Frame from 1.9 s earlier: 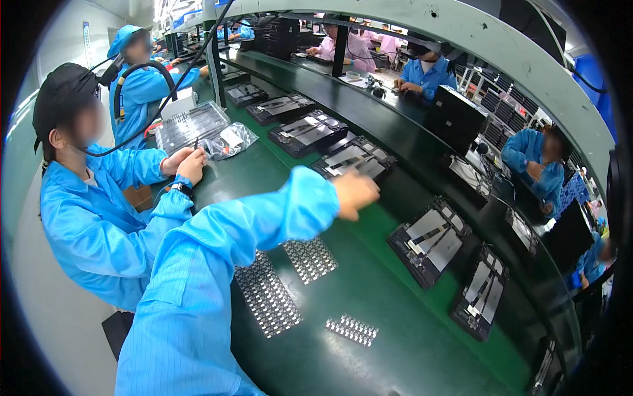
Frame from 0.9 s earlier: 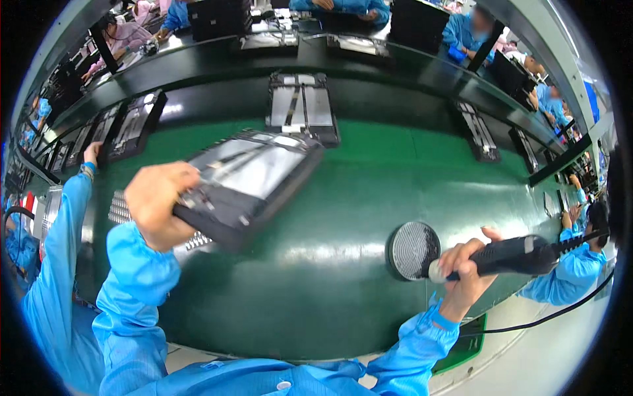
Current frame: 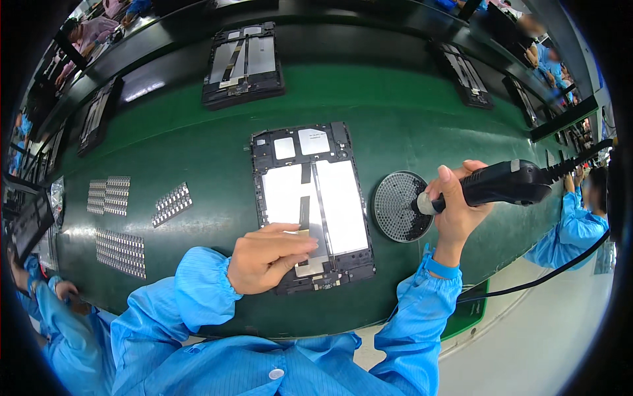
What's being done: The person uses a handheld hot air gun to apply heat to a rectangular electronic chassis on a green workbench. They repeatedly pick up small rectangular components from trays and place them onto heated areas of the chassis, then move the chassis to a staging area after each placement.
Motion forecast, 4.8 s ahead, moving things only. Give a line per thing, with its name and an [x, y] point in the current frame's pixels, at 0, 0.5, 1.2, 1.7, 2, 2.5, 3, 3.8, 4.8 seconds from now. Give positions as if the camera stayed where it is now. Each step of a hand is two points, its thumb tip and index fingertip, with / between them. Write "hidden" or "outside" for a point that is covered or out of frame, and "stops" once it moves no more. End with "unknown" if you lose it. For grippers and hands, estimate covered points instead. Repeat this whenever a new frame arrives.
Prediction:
black electric screwdriver: [490, 186] [496, 185] [419, 171] [306, 129] [294, 127] [292, 129] [287, 139] [277, 148] [290, 122]
left hand: [301, 257]/[309, 249] [276, 228]/[276, 219] [276, 196]/[276, 192] [280, 184]/[275, 184] [280, 185]/[274, 188] [281, 184]/[277, 187] [273, 211]/[274, 189] [270, 209]/[267, 203] [285, 229]/[280, 205]
right hand: [443, 168]/[466, 161] [451, 169]/[473, 163] [368, 155]/[405, 106] [251, 142]/[278, 102] [244, 141]/[271, 103] [246, 144]/[271, 109] [240, 150]/[270, 105] [233, 154]/[265, 109] [246, 129]/[267, 97]

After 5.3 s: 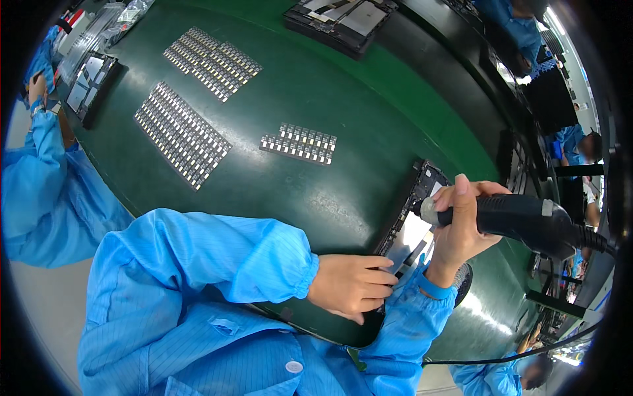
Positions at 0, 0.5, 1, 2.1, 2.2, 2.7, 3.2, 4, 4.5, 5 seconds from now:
black electric screwdriver: [502, 217] [500, 225] [499, 227] [502, 279] [488, 274] [473, 269] [500, 311] [501, 333] [502, 330] [519, 303]
black and silver tablet chassis: [408, 241] [408, 241] [408, 241] [446, 139] [445, 92] [450, 79] stops
black and silver tablet chassis: [338, 18] [338, 18] [338, 18] [338, 18] [338, 18] outside [393, 3] [386, 254] stops
short strip of metal brackets: [300, 144] [300, 144] [300, 144] [300, 144] [300, 144] [300, 144] [300, 144] [325, 167] [332, 188] [332, 188]
left hand: [360, 313]/[382, 300] [363, 302]/[383, 298] [363, 301]/[384, 297] [401, 175]/[417, 159] [405, 120]/[415, 105] [240, 11]/outside outside [321, 182]/[320, 157] [309, 185]/[311, 163] [377, 258]/[380, 254]
right hand: [459, 180]/[488, 177] [464, 189]/[487, 182] [457, 193]/[487, 189] [476, 249]/[503, 245] [455, 247]/[486, 241] [438, 250]/[471, 237] [496, 331]/[498, 269] [511, 344]/[519, 307] [505, 348]/[521, 305] [507, 277]/[521, 276]

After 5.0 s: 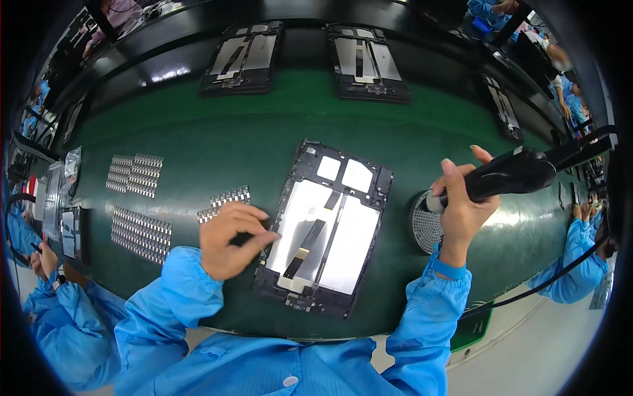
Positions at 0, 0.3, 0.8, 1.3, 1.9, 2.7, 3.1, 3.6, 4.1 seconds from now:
black electric screwdriver: [494, 179] [507, 228] [508, 231] [501, 232] [497, 234] [496, 238] [497, 240] [498, 243] [431, 206]
black and silver tablet chassis: [324, 228] [324, 228] [341, 239] stops
left hand: [272, 236]/[262, 232] [310, 288]/[304, 283] [339, 311]/[335, 303] [341, 316]/[335, 311] [276, 270]/[269, 263] [258, 249]/[255, 243] [257, 248]/[253, 241] [259, 241]/[257, 236] [306, 218]/[300, 213]
right hand: [447, 164]/[471, 148] [459, 214]/[496, 180] [466, 215]/[494, 200] [453, 216]/[481, 204] [447, 217]/[476, 205] [450, 220]/[477, 209] [452, 221]/[477, 210] [461, 224]/[489, 210] [351, 195]/[393, 152]

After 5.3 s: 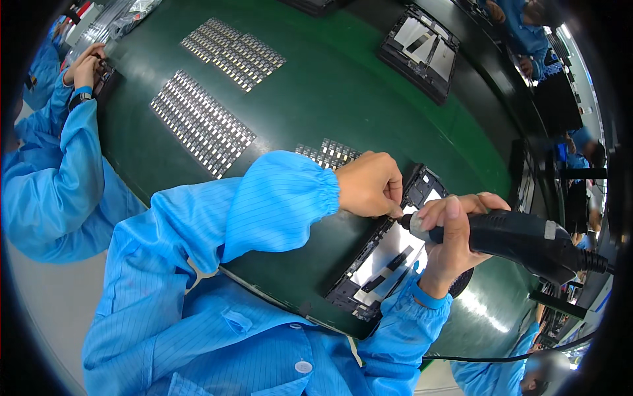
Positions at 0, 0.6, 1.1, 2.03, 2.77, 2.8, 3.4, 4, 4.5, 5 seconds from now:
black electric screwdriver: [497, 236] [497, 235] [496, 245] [507, 302] [507, 311] [508, 311] [505, 223] [497, 224] [500, 229] [499, 229]
left hand: [395, 214]/[389, 206] [396, 212]/[390, 206] [391, 211]/[386, 205] [368, 233]/[363, 224] [371, 240]/[371, 228] [371, 242]/[373, 228] [376, 246]/[385, 224] [377, 248]/[387, 225] [373, 253]/[380, 239] [371, 254]/[379, 240]
right hand: [451, 199]/[489, 188] [444, 198]/[483, 189] [439, 203]/[481, 196] [488, 272]/[506, 274] [493, 276]/[511, 278] [498, 281]/[515, 283] [454, 188]/[489, 181] [439, 188]/[476, 188] [446, 196]/[482, 189] [440, 196]/[478, 189]

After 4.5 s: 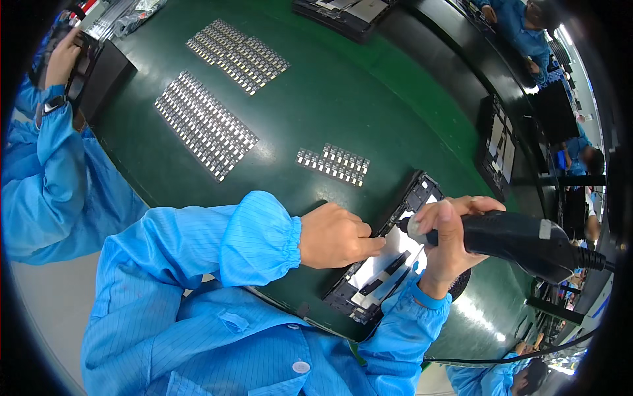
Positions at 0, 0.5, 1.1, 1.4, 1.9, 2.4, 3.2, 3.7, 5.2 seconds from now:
black electric screwdriver: [497, 236] [495, 235] [532, 259] [532, 309] [479, 314] [482, 307] [514, 337] [515, 346] [524, 342]
black and silver tablet chassis: [386, 252] [386, 252] [406, 232] [418, 140] [446, 64] stops
black and silver tablet chassis: [344, 10] [344, 10] [344, 10] [344, 10] outside outside [400, 252] [420, 259] [420, 259]
round perforated screw tray: [459, 280] [459, 280] [459, 280] [459, 280] [459, 280] [459, 280] [459, 280] [468, 311] [497, 284]
left hand: [372, 257]/[379, 243] [370, 258]/[378, 244] [351, 307]/[370, 293] [389, 220]/[401, 197] [313, 9]/[317, 3] outside [346, 316]/[373, 305] [442, 335]/[482, 312] [492, 307]/[516, 274]
right hand: [445, 203]/[480, 196] [439, 203]/[476, 196] [486, 223]/[528, 211] [492, 277]/[532, 262] [455, 308]/[480, 283] [453, 293]/[489, 272] [510, 360]/[519, 314] [517, 361]/[522, 327] [521, 322]/[529, 325]

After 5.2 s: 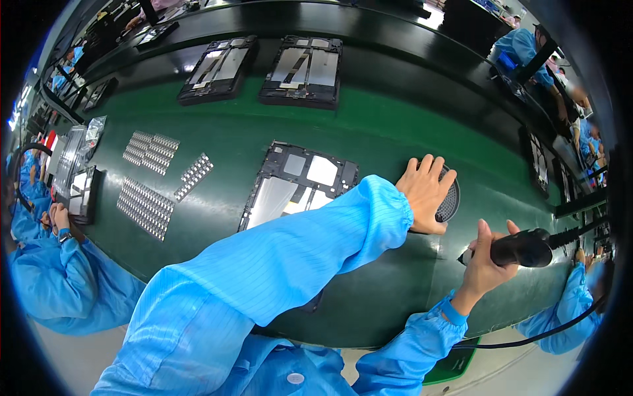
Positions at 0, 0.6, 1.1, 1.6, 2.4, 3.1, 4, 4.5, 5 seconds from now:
black electric screwdriver: [512, 249] [523, 258] [503, 236] [499, 239] [506, 260] [471, 262] [335, 195] [316, 170] [307, 186]
black and silver tablet chassis: [295, 213] [295, 213] [310, 234] [320, 237] [343, 231] stops
short strip of metal brackets: [194, 176] [194, 176] [194, 176] [194, 176] [226, 173] [228, 186] stops
round perforated screw tray: [435, 194] [416, 263] stops
left hand: [440, 224]/[448, 169] [381, 261]/[383, 255] [276, 259]/[275, 215] [292, 267]/[290, 229] [213, 187]/[199, 171] [217, 177]/[216, 171] [296, 202]/[292, 197] stops
right hand: [483, 224]/[507, 221] [498, 229]/[520, 226] [464, 214]/[490, 208] [456, 216]/[484, 211] [482, 233]/[500, 220] [427, 229]/[469, 207] [277, 181]/[317, 145] [264, 169]/[292, 138] [256, 180]/[281, 157]

